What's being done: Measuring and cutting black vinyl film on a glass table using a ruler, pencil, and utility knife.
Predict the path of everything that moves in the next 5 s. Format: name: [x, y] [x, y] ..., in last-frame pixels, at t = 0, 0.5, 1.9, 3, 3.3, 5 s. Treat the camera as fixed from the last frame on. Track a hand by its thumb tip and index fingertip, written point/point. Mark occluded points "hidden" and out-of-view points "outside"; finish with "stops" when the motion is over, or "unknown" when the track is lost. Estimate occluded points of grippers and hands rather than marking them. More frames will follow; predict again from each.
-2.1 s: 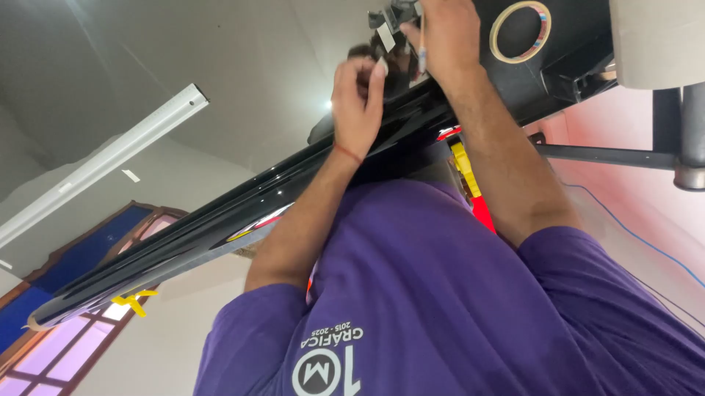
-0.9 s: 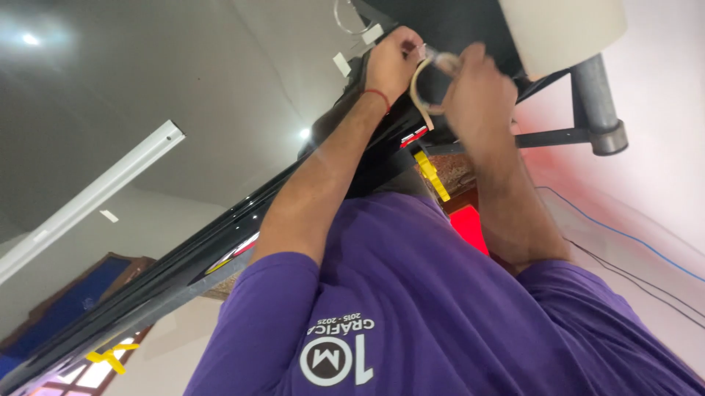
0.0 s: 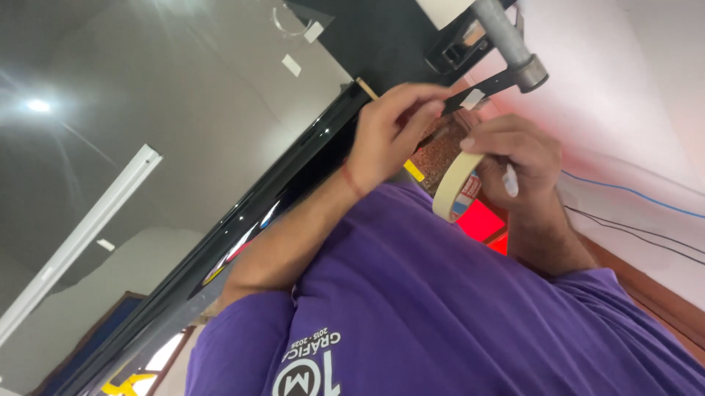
masking tape roll: [458, 186] [336, 277] [215, 200] [219, 147] stops
orange pen with clear cap: [510, 178] [387, 244] [249, 273] outside outside [121, 219]
clear plastic set square: [295, 21] [295, 21] [295, 21] [295, 21] [319, 9] [75, 245]
small piece of masking tape: hidden hidden hidden [178, 304] [147, 325] hidden
left hand: [443, 103]/[453, 91] [308, 287]/[307, 286] [204, 182]/[207, 185] [211, 294]/[174, 312] [183, 312]/[144, 333] unknown
right hand: [461, 158]/[464, 146] [347, 225]/[346, 217] [248, 236]/[210, 240] [328, 25]/outside outside [122, 226]/[116, 210]

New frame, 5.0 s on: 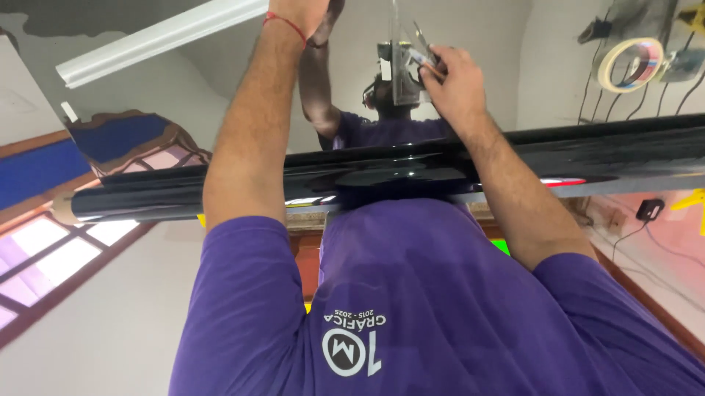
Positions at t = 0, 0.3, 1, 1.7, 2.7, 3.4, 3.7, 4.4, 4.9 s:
small piece of masking tape: hidden hidden [379, 30] [385, 33] [392, 106] stops
right hand: [424, 70]/[431, 49] [410, 77]/[432, 46] [406, 100]/[426, 52] [410, 96]/[422, 54] stops

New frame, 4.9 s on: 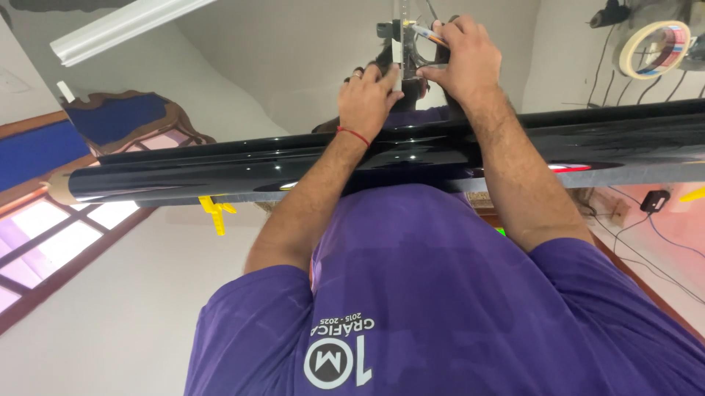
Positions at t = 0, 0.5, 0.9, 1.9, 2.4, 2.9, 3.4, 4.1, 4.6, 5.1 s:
orange pen with clear cap: [432, 36] [431, 37] [431, 49] [406, 115] [405, 115] [406, 116] [407, 119] [415, 87] [419, 79] [419, 78]
small piece of masking tape: [397, 51] [397, 51] [397, 51] [397, 51] [397, 51] [397, 51] [397, 51] hidden hidden [387, 35]
left hand: [401, 97]/[395, 67] [397, 91]/[405, 56] [396, 91]/[401, 62] [395, 87]/[397, 60] [394, 88]/[397, 61] [393, 89]/[397, 62] [392, 90]/[397, 63] [389, 76]/[392, 51] [384, 50]/[387, 52] [372, 36]/[382, 39]
right hand: [418, 76]/[436, 32] [416, 75]/[436, 36] [420, 74]/[437, 28] [396, 102]/[400, 100] [395, 103]/[399, 99] [396, 104]/[400, 101] [397, 104]/[400, 101] [406, 85]/[408, 68] [404, 86]/[410, 63] [405, 86]/[413, 58]

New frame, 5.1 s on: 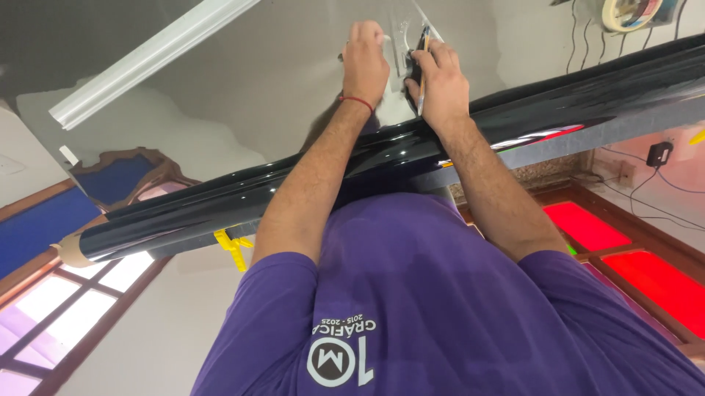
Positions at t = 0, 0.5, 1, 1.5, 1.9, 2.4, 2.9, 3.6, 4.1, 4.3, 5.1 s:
orange pen with clear cap: [423, 73] [438, 61] [452, 53] [569, 93] [597, 126] [645, 158] [657, 250] outside outside outside [626, 2]
clear plastic set square: [412, 46] [424, 39] [429, 18] [530, 52] [554, 73] [565, 119] [610, 195] outside outside outside [476, 216]
small piece of masking tape: [383, 40] [340, 151] hidden hidden hidden [481, 171] [603, 181] outside outside stops
left hand: [371, 43]/[381, 44] [331, 139]/[342, 141] [380, 136]/[386, 125] [384, 92]/[394, 71] [391, 84]/[388, 69] [460, 160]/[469, 157] [576, 168]/[579, 164] outside outside outside [475, 251]/[485, 234]
right hand: [411, 83]/[415, 55] [415, 74]/[430, 46] [442, 61]/[455, 32] [536, 93]/[570, 77] [556, 127]/[597, 113] [661, 135]/[617, 125] [658, 228]/[654, 223] outside outside outside [638, 22]/outside

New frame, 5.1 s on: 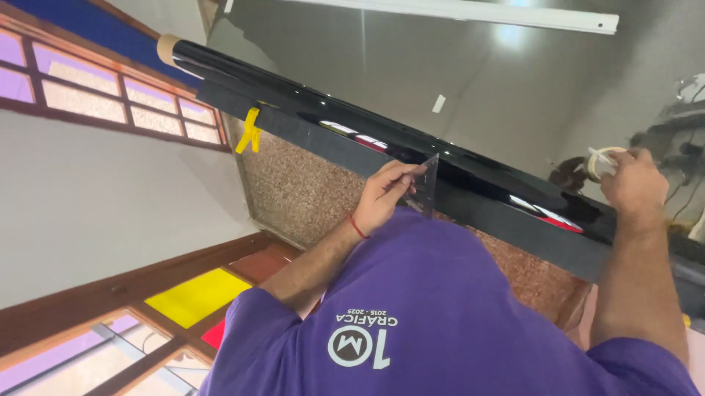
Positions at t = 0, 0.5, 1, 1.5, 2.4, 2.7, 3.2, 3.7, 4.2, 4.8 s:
masking tape roll: [606, 164] [610, 152] [554, 127] [558, 129] [522, 139] [533, 151] [551, 153] [539, 145] [565, 112] [524, 130]
orange pen with clear cap: [603, 158] [600, 152] [581, 174] [561, 198] [528, 175] [520, 177] [531, 186] [521, 179] [541, 116] [317, 192]
clear plastic set square: [424, 187] [378, 162] [508, 208] [508, 208] [508, 208] [508, 208] [508, 208] [444, 217] [389, 225] [305, 174]
small piece of masking tape: hidden hidden hidden hidden hidden hidden hidden [367, 141] [373, 172] [282, 125]
left hand: [408, 177]/[423, 169] [369, 134]/[390, 135] [536, 164]/[543, 116] [541, 159]/[549, 137] [500, 157]/[494, 159] [519, 177]/[521, 142] [518, 163]/[518, 161] [374, 133]/[376, 132] [365, 168]/[372, 169] [281, 125]/[285, 124]
right hand: [605, 176]/[610, 154] [599, 167]/[607, 156] [553, 149]/[556, 137] [533, 164]/[544, 137] [500, 160]/[511, 137] [502, 169]/[514, 151] [522, 167]/[531, 166] [523, 158]/[526, 160] [549, 121]/[553, 108] [302, 176]/[299, 173]

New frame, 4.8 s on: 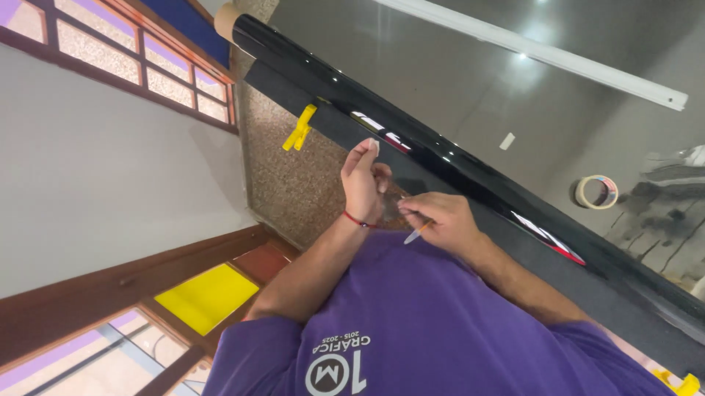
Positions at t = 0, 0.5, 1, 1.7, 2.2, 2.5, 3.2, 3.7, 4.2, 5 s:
orange pen with clear cap: [419, 231] [428, 68] [349, 13] [346, 7] [361, 9] [367, 7] [317, 8] [322, 7] [323, 4] [321, 1]
clear plastic set square: [391, 204] [394, 61] [322, 20] [313, 18] [313, 18] [313, 18] [316, 16] [322, 11] stops
long white ruler: [518, 45] [518, 45] [518, 45] [436, 24] [414, 4] outside outside stops
small piece of masking tape: [373, 146] [301, 92] [214, 39] outside [288, 0] [293, 15] [297, 17] outside outside [298, 2]
left hand: [374, 146]/[375, 145] [302, 91]/[301, 89] [214, 41]/[212, 36] outside outside [293, 13]/outside [296, 11]/outside outside outside outside/[297, 2]
right hand: [404, 211]/[398, 206] [400, 63]/[391, 62] [331, 21]/[329, 19] [346, 9]/[346, 12] [373, 7]/[368, 6] [373, 14]/[375, 7] [309, 16]/outside [311, 20]/outside stops

